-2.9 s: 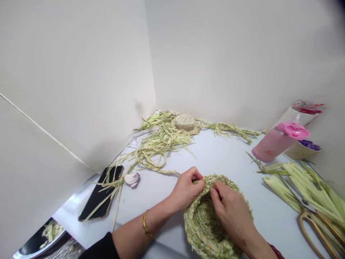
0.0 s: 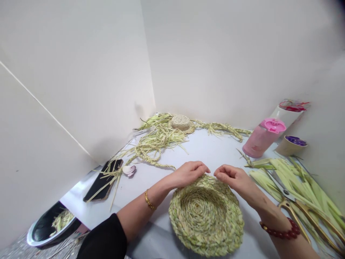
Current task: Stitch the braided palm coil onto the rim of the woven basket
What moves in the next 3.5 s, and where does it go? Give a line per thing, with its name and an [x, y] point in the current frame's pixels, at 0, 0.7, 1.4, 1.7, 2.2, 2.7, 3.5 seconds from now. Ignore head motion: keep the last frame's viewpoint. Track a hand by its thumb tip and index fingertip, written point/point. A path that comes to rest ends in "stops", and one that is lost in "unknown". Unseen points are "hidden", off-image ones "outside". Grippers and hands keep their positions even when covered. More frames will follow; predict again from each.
woven palm basket: [206, 215] [204, 215] [204, 213] [204, 211] [200, 211] stops
left hand: [207, 170]/[210, 176] [196, 175]/[197, 178] [194, 177]/[194, 182] stops
right hand: [217, 175]/[220, 180] [216, 181]/[223, 190] [215, 181]/[220, 189] [222, 177]/[221, 178] [208, 186]/[207, 191] [207, 188]/[208, 195] [203, 185]/[201, 191]

